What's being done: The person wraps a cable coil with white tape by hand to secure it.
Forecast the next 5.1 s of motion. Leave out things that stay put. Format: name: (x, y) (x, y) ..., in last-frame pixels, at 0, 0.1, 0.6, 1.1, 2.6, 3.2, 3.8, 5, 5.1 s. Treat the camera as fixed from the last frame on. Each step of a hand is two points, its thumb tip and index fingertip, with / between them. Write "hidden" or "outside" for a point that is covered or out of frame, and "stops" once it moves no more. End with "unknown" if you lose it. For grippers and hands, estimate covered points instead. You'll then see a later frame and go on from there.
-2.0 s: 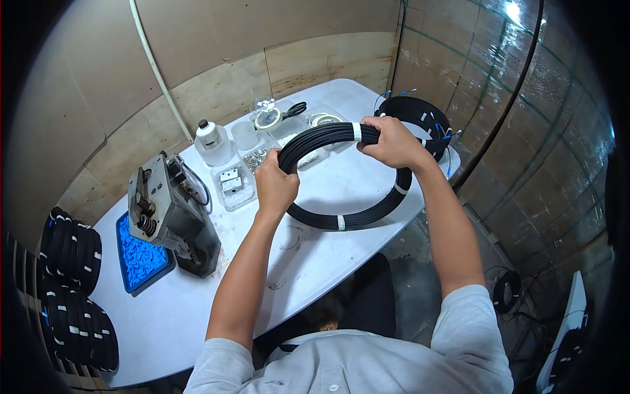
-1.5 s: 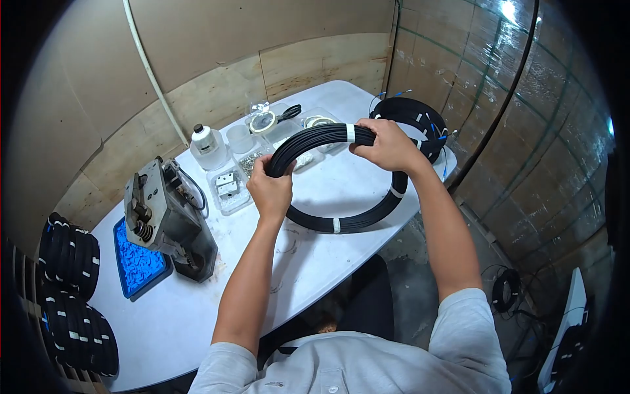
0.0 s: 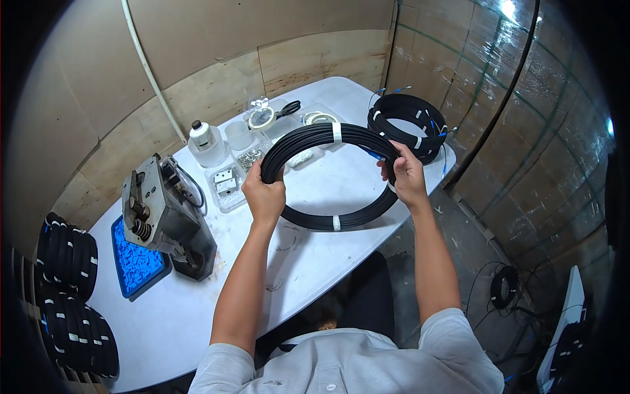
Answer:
black cable coil with white tape bands: (332, 177) (332, 177) (331, 179) (332, 183) (333, 184) (334, 181) (328, 178) (318, 195) (317, 199)
left hand: (280, 167)/(272, 159) (280, 167)/(273, 160) (278, 167)/(270, 165) (297, 161)/(282, 148) (297, 164)/(290, 154) (290, 168)/(280, 163) (279, 177)/(272, 171) (253, 193)/(270, 202) (251, 199)/(272, 207)
right hand: (389, 158)/(380, 151) (396, 162)/(384, 141) (381, 160)/(379, 147) (374, 166)/(376, 154) (367, 161)/(376, 139) (370, 162)/(375, 155) (378, 161)/(378, 152) (382, 181)/(373, 191) (379, 186)/(369, 192)

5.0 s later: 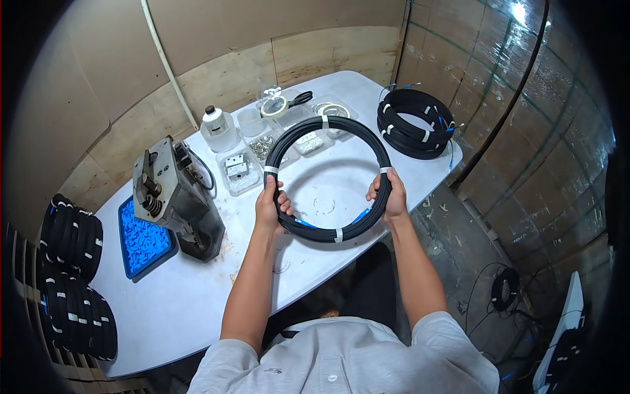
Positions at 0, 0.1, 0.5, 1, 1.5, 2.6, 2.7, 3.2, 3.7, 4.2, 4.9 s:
black cable coil with white tape bands: (328, 179) (327, 184) (325, 190) (326, 192) (335, 173) (323, 182) (326, 186) (330, 187) (321, 174) (324, 161) (329, 173)
left hand: (265, 175)/(281, 185) (262, 182)/(282, 190) (263, 188)/(282, 191) (260, 191)/(283, 192) (259, 183)/(280, 180) (254, 177)/(269, 181) (250, 180)/(268, 184) (276, 191)/(268, 191) (256, 188)/(259, 180) (258, 189)/(256, 164) (252, 164)/(261, 166)
right hand: (390, 169)/(381, 178) (387, 174)/(377, 179) (383, 179)/(375, 184) (384, 181)/(375, 183) (388, 170)/(392, 150) (383, 168)/(381, 166) (388, 169)/(385, 168) (384, 138)/(367, 122) (396, 176)/(394, 150) (387, 171)/(388, 155) (400, 157)/(392, 136)

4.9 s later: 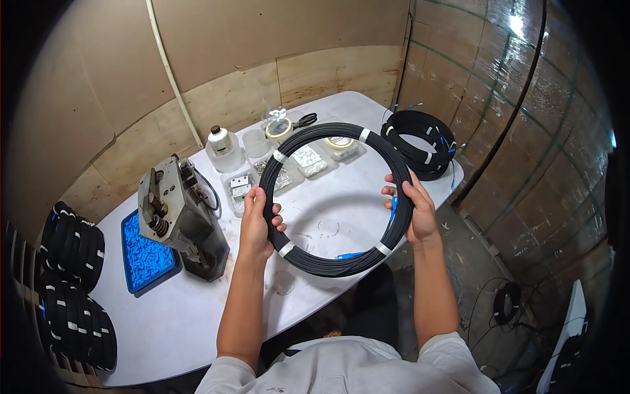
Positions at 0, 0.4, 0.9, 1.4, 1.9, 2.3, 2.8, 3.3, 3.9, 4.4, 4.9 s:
black cable coil with white tape bands: (336, 199) (331, 207) (336, 188) (335, 193) (340, 192) (353, 211) (341, 195) (345, 191) (342, 207) (323, 210) (338, 196)
left hand: (259, 188)/(268, 190) (240, 182)/(264, 178) (275, 200)/(270, 209) (279, 193)/(275, 206) (277, 192)/(282, 197) (298, 193)/(293, 193) (273, 187)/(281, 188) (276, 194)/(283, 198) (281, 198)/(276, 197) (216, 188)/(247, 176) (271, 199)/(272, 211)
right hand: (405, 183)/(397, 162) (410, 206)/(398, 171) (412, 173)/(396, 184) (414, 170)/(392, 172) (418, 171)/(405, 163) (428, 142)/(392, 145) (412, 177)/(412, 156) (414, 168)/(405, 147) (409, 148)/(384, 138) (399, 207)/(394, 173) (415, 182)/(397, 181)

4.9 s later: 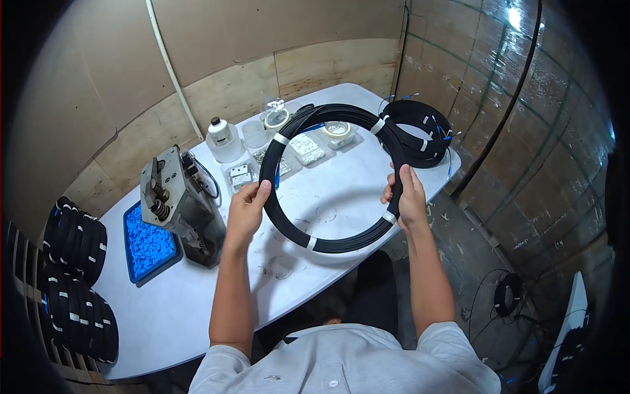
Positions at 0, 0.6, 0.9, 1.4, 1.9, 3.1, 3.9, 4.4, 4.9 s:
black cable coil with white tape bands: (333, 178) (328, 186) (329, 183) (326, 152) (322, 172) (324, 187) (325, 188) (326, 189) (320, 185)
left hand: (268, 183)/(269, 195) (279, 195)/(268, 180) (275, 182)/(268, 171) (293, 197)/(290, 192) (269, 187)/(262, 182) (271, 194)/(265, 190) (272, 196)/(267, 192) (273, 196)/(267, 192) (264, 179)/(262, 171)
right hand: (407, 164)/(391, 164) (385, 176)/(383, 169) (385, 184)/(385, 168) (377, 185)/(385, 167) (409, 166)/(382, 179) (404, 177)/(389, 168) (402, 175)/(391, 172) (404, 172)/(391, 174) (397, 182)/(379, 173)

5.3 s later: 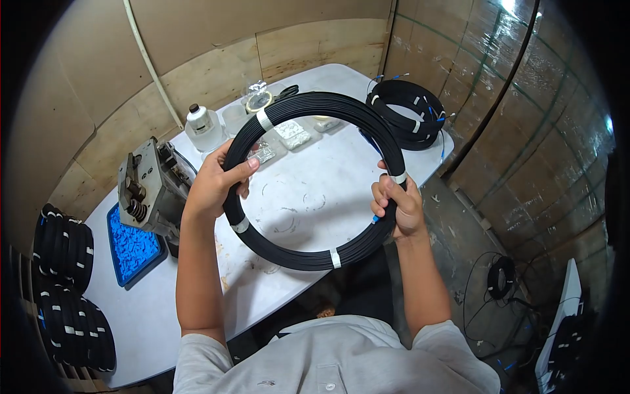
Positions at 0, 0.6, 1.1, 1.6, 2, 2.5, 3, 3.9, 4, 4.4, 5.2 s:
black cable coil with white tape bands: (314, 181) (319, 146) (326, 170) (327, 169) (318, 174) (315, 182) (315, 178) (329, 157) (333, 142) (324, 131) (322, 173)
left hand: (258, 164)/(257, 149) (237, 183)/(254, 170) (260, 176)/(271, 171) (255, 169)/(264, 176) (252, 168)/(248, 189) (258, 174)/(252, 190) (251, 168)/(246, 183) (211, 154)/(243, 145) (222, 170)/(255, 156) (259, 176)/(275, 178) (224, 172)/(256, 167)
right hand: (388, 179)/(378, 164) (391, 177)/(387, 158) (390, 171)/(390, 162) (399, 164)/(389, 165) (388, 160)/(386, 156) (373, 167)/(381, 158) (372, 172)/(376, 163) (391, 169)/(394, 159) (393, 166)/(398, 156) (380, 180)/(387, 171) (408, 159)/(401, 145)

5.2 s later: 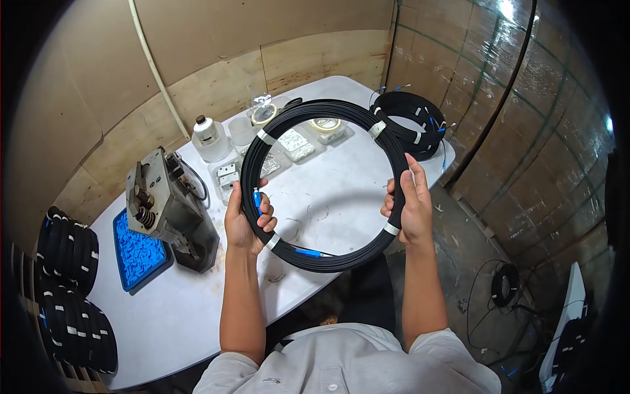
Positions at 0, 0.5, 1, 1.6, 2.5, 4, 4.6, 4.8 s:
black cable coil with white tape bands: (325, 185) (314, 177) (325, 174) (321, 185) (320, 189) (319, 164) (318, 183) (322, 189)
left hand: (231, 183)/(262, 179) (207, 180)/(251, 178) (261, 191)/(258, 208) (272, 192)/(266, 199) (264, 196)/(260, 194) (260, 200)/(260, 202) (254, 189)/(260, 193) (259, 186)/(264, 191)
right hand: (407, 170)/(401, 157) (381, 190)/(380, 166) (400, 163)/(391, 172) (401, 168)/(389, 162) (393, 170)/(392, 153) (387, 176)/(385, 169) (390, 168)/(375, 179) (390, 174)/(378, 179)

